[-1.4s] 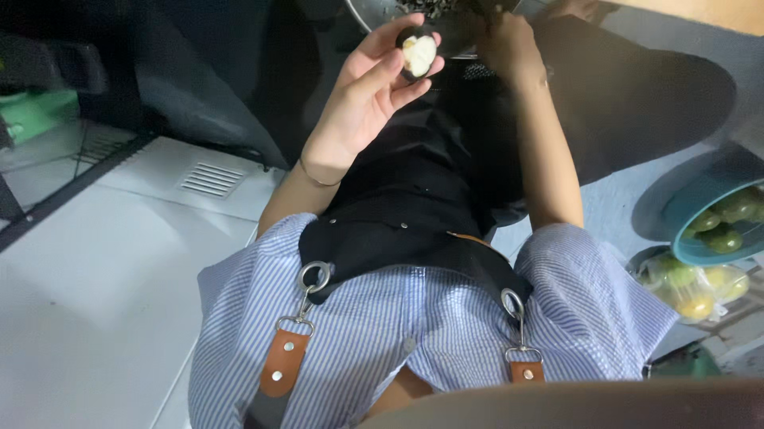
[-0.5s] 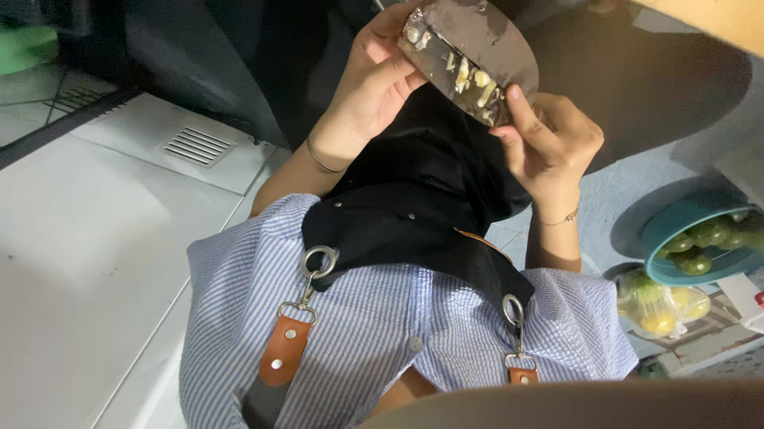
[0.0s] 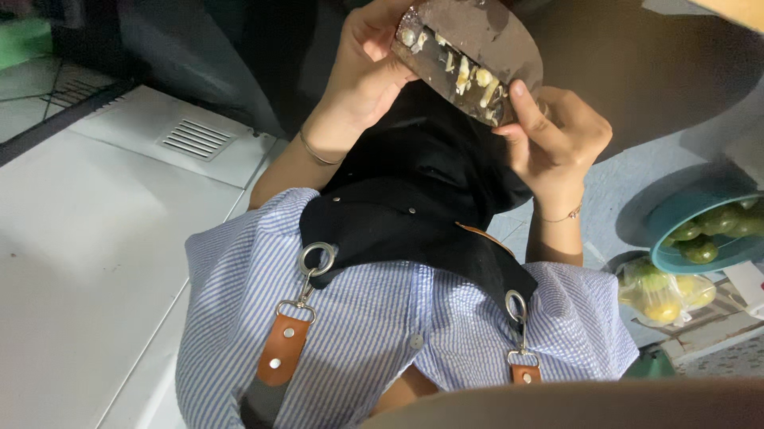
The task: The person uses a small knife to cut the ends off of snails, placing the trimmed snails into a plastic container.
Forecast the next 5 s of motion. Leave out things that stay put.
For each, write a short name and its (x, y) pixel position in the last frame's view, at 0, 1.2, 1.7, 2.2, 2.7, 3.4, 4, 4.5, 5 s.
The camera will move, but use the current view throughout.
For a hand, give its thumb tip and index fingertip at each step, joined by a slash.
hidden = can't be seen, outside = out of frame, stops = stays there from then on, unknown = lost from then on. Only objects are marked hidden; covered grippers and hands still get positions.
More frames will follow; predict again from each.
dark, partly peeled water chestnut: hidden hidden (451, 74) (448, 59) (444, 44) (472, 54) (459, 57) (459, 52) (466, 59)
half-round metal peeler blade: (468, 57) (450, 70) (520, 53) (463, 66) (524, 12) outside outside outside outside
left hand: (424, 67)/(429, 10) (427, 120)/(436, 48) (445, 113)/(463, 38) (446, 114)/(446, 78) (440, 88)/(454, 4) (474, 103)/outside (457, 100)/outside (456, 96)/outside (458, 97)/outside
right hand: (505, 134)/(511, 97) (493, 141)/(497, 102) (527, 101)/(523, 61) (503, 136)/(503, 95) (531, 85)/(534, 45) (564, 48)/(624, 21) (556, 28)/outside (546, 27)/outside (541, 30)/outside

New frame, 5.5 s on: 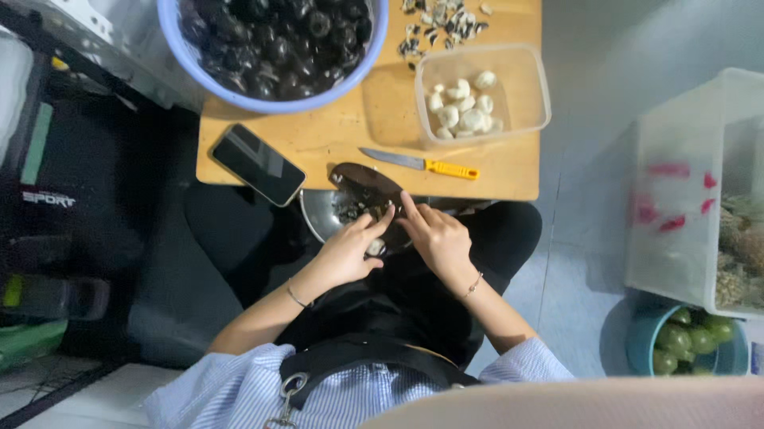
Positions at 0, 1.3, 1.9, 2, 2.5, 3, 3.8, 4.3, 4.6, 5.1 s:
half-round metal peeler blade: (368, 189) (376, 199) (383, 206) (386, 204) (390, 207) (391, 209) (393, 210) (388, 209) (392, 212) (401, 215)
left hand: (382, 274)/(394, 221) (385, 279)/(393, 225) (378, 272)/(385, 221) (377, 275)/(385, 225) (371, 273)/(379, 222) (369, 267)/(384, 222) (340, 241)/(371, 209) (370, 247)/(397, 219) (341, 254)/(374, 217) (343, 257)/(378, 214)
right hand: (403, 223)/(403, 202) (400, 226)/(411, 205) (402, 228)/(413, 208) (403, 226)/(416, 205) (407, 226)/(422, 206) (405, 224)/(417, 206) (404, 226)/(416, 205) (400, 227)/(411, 205) (400, 227)/(413, 204) (414, 229)/(427, 208)

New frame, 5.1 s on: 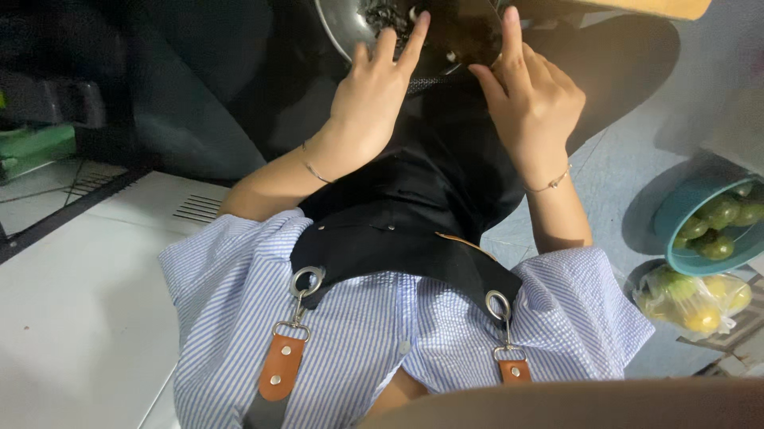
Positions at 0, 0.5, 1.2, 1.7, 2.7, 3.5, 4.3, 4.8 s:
dark, partly peeled water chestnut: hidden (417, 52) hidden hidden hidden hidden hidden (432, 122)
half-round metal peeler blade: (463, 29) (528, 38) (420, 108) (419, 94) (404, 105) (426, 94) (423, 86) (469, 60)
left hand: (365, 88)/(424, 22) (427, 86)/(429, 26) (405, 111)/(426, 83) (413, 121)/(429, 91) (397, 142)/(407, 100) (425, 164)/(419, 126) (415, 111)/(401, 107) (433, 139)/(434, 100)
right hand: (477, 56)/(513, 21) (534, 89)/(579, 37) (472, 164)/(480, 129) (474, 158)/(480, 119) (469, 162)/(471, 129) (479, 156)/(476, 119) (472, 149)/(476, 113) (484, 116)/(492, 72)

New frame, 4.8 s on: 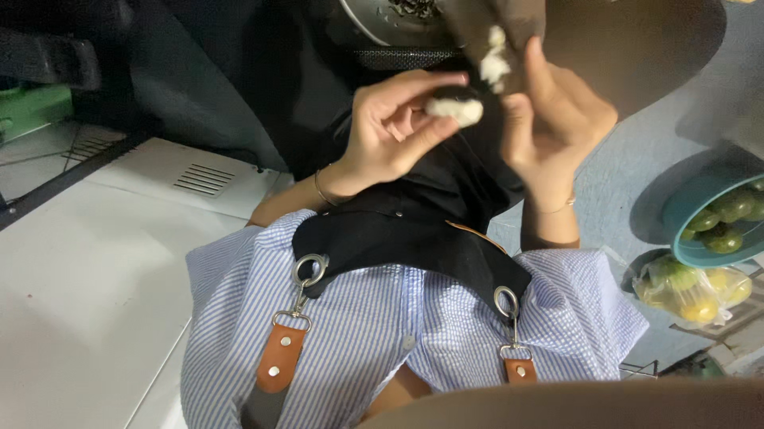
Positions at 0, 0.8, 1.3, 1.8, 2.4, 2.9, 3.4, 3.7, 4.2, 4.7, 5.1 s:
dark, partly peeled water chestnut: (454, 107) (428, 49) (415, 18) (419, 73) hidden hidden hidden hidden (403, 8) (389, 33) (442, 77)
half-round metal peeler blade: (501, 38) (436, 67) (486, 26) (497, 45) (498, 50) (499, 53) (491, 49) (488, 34) outside (499, 12) (498, 22)
left hand: (454, 126)/(458, 82) (426, 93)/(419, 57) (400, 14)/(405, 8) (417, 86)/(434, 72) (446, 101)/(447, 105) (436, 111)/(447, 118) (429, 79)/(446, 60) (431, 67)/(438, 61) outside (389, 44)/(384, 20) (431, 89)/(456, 48)
right hand: (512, 103)/(525, 54) (490, 138)/(497, 99) (499, 55)/(518, 12) (505, 60)/(544, 38) (499, 54)/(529, 57) (497, 58)/(522, 61) (497, 57)/(524, 58) (494, 55)/(535, 24) (509, 75)/(556, 42) (522, 45)/(552, 36) (507, 37)/(544, 28)

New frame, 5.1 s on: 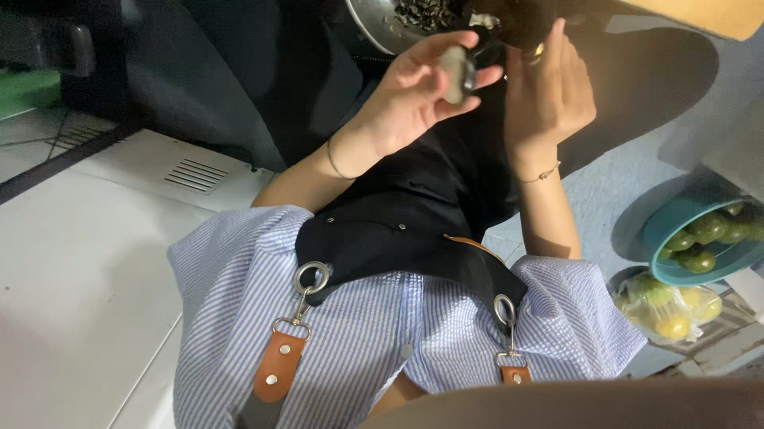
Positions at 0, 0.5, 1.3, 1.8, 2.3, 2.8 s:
dark, partly peeled water chestnut: (457, 74) (449, 31) (468, 96) (480, 140) (473, 120) (466, 99)
half-round metal peeler blade: (513, 24) (530, 30) (475, 78) (487, 72) (465, 86) (505, 53)
left hand: (446, 85)/(473, 46) (441, 47)/(449, 25) (448, 82)/(459, 53) (471, 141)/(469, 121) (423, 76)/(428, 43) (460, 106)/(475, 65)
right hand: (521, 39)/(559, 32) (523, 55)/(583, 33) (520, 149)/(530, 117) (525, 141)/(536, 108) (518, 147)/(525, 117) (529, 99)/(533, 62)

